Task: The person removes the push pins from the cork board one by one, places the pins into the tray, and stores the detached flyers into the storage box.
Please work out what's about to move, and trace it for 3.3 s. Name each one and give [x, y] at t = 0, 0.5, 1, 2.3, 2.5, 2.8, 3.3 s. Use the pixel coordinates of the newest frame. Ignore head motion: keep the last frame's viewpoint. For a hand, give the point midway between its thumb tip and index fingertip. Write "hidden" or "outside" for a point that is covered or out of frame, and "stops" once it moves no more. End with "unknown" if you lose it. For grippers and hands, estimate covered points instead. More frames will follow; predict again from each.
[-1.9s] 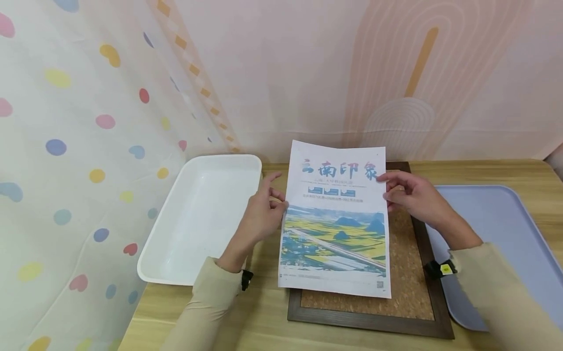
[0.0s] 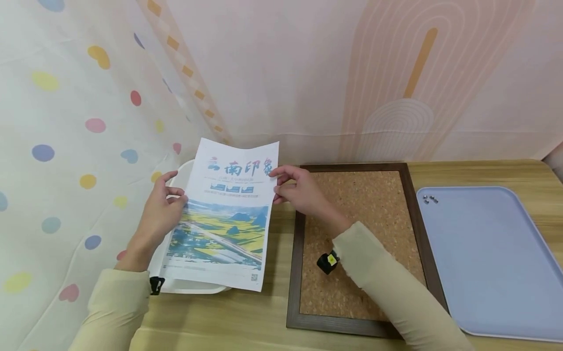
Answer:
printed landscape flyer: [224, 214] [208, 211] [198, 220] stops
left hand: [169, 182] [153, 181] [144, 186] [150, 192] stops
right hand: [259, 182] [241, 187] [228, 197] [231, 197] [230, 197] [227, 196] [224, 194]

